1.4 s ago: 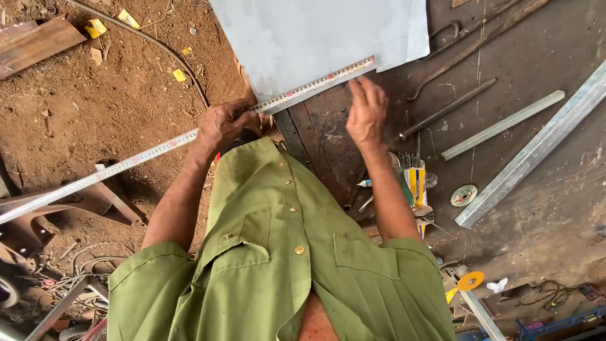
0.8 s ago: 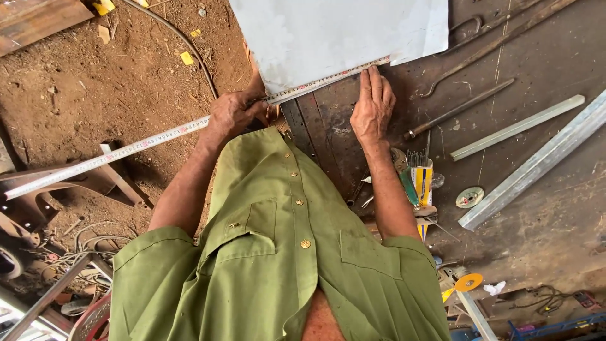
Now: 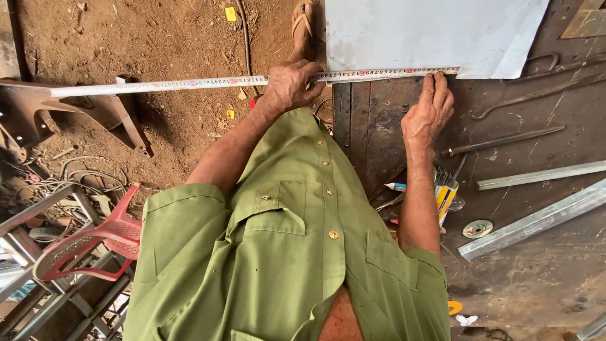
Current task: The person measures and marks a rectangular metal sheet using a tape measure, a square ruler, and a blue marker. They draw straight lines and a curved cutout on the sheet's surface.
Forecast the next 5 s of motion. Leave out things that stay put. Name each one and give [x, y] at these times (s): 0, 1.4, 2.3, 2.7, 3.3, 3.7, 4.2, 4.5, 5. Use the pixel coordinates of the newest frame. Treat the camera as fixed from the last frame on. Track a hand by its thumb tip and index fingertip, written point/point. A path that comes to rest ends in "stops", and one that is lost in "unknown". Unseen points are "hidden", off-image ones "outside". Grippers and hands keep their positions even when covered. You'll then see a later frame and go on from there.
white tape measure strip: [254, 81] [260, 86] [264, 88] [264, 95] [348, 79] [334, 64] [332, 76] [252, 76] [256, 71]
blue marker: [396, 187] [396, 187] [396, 187] [396, 187] [396, 187] [396, 187] [437, 187] [478, 96] [460, 85]
left hand: [320, 80]/[319, 68] [322, 83]/[324, 72] [324, 88]/[325, 79] [333, 84]/[326, 84] [341, 87]/[323, 80] [329, 69]/[314, 64] [331, 76]/[317, 75] [324, 72]/[314, 74] [321, 72]/[312, 69]
right hand: [422, 103]/[428, 75] [420, 106]/[429, 77] [422, 105]/[430, 77] [415, 104]/[432, 78] [410, 141]/[415, 127] [419, 211]/[422, 209] [433, 184]/[442, 187] [477, 96]/[484, 96] [460, 83]/[466, 86]

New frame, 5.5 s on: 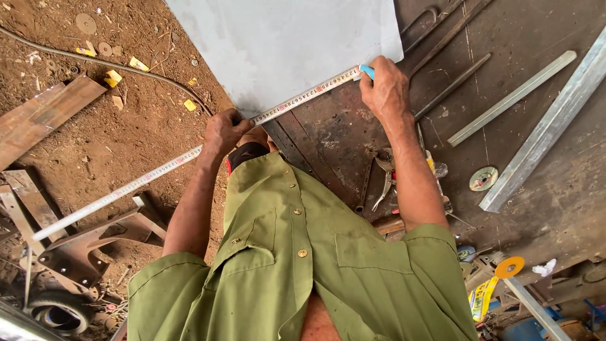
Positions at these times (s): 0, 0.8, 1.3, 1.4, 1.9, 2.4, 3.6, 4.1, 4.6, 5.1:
white tape measure strip: [197, 152] [216, 110] [236, 101] [242, 104] [225, 112] [191, 105] outside outside outside outside
blue marker: [366, 70] [412, 78] [416, 35] [417, 19] [408, 83] [337, 171] [292, 141] [292, 137] stops
gray metal sheet: [289, 43] [289, 43] [301, 24] [293, 27] [242, 25] stops
left hand: [251, 122]/[244, 124] [213, 120]/[220, 120] [228, 108]/[233, 108] [235, 113]/[237, 119] [216, 120]/[219, 120] [181, 121]/[188, 123] [187, 43]/[190, 44] [206, 59]/[206, 54] [215, 68]/[214, 62] [225, 78]/[219, 68]
right hand: [364, 71]/[371, 74] [401, 79]/[401, 60] [408, 39]/[408, 29] [412, 21]/[409, 17] [396, 71]/[394, 71] [325, 165]/[323, 164] [285, 135]/[289, 130] [284, 128]/[288, 128] stops

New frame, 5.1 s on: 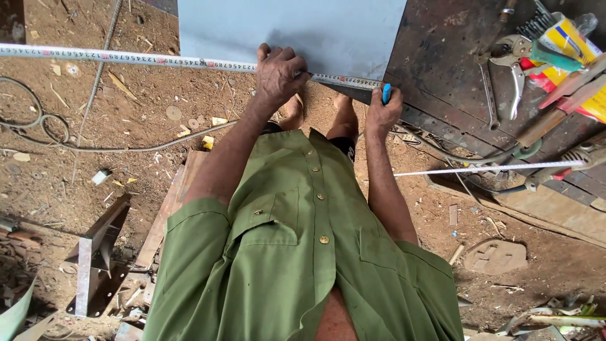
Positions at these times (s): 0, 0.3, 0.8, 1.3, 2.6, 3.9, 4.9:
blue marker: [386, 93] [385, 93] [382, 95] [383, 97] [346, 93] [337, 102] [399, 91]
right hand: [377, 88]/[380, 89] [377, 90]/[379, 88] [374, 92]/[378, 88] [374, 94]/[378, 89] [335, 95]/[339, 86] [329, 101]/[329, 99] [391, 91]/[396, 85]

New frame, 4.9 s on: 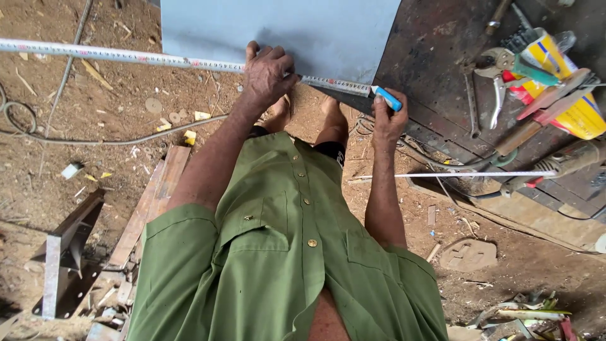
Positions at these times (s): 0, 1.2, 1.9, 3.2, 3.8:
white tape measure strip: [175, 62] [183, 69] outside outside outside
blue marker: [387, 98] [416, 52] [450, 44] [373, 75] outside
left hand: [294, 75]/[287, 70] [297, 79]/[289, 73] outside outside outside
right hand: [380, 97]/[385, 91] [409, 53]/[411, 50] [441, 43]/[440, 41] [362, 77]/[366, 73] outside

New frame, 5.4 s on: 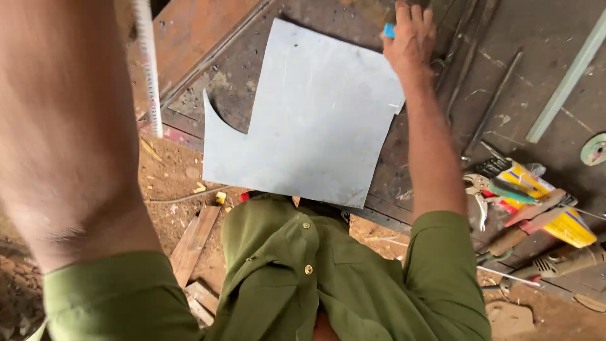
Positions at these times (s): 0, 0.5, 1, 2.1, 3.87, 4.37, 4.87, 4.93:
blue marker: [389, 31] [540, 121] hidden [308, 225] [347, 225] stops
rusty metal square ruler: [377, 13] [435, 89] hidden [356, 166] [351, 176] [351, 174] [357, 177] [357, 175]
right hand: [383, 34]/[401, 0] [508, 134]/[513, 97] unknown

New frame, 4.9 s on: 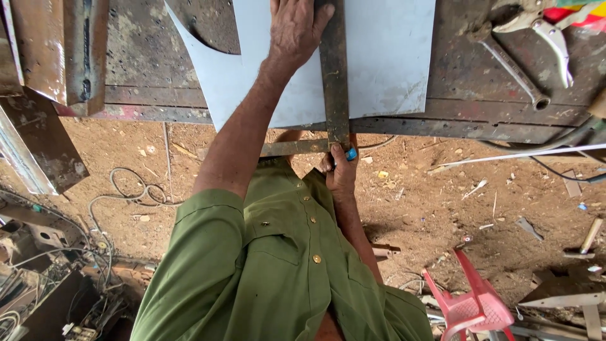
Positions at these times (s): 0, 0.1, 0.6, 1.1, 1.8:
right hand: [333, 145]/[336, 148] [332, 145]/[336, 147] [331, 143]/[337, 143] [333, 143]/[334, 142] [332, 143]/[336, 134]

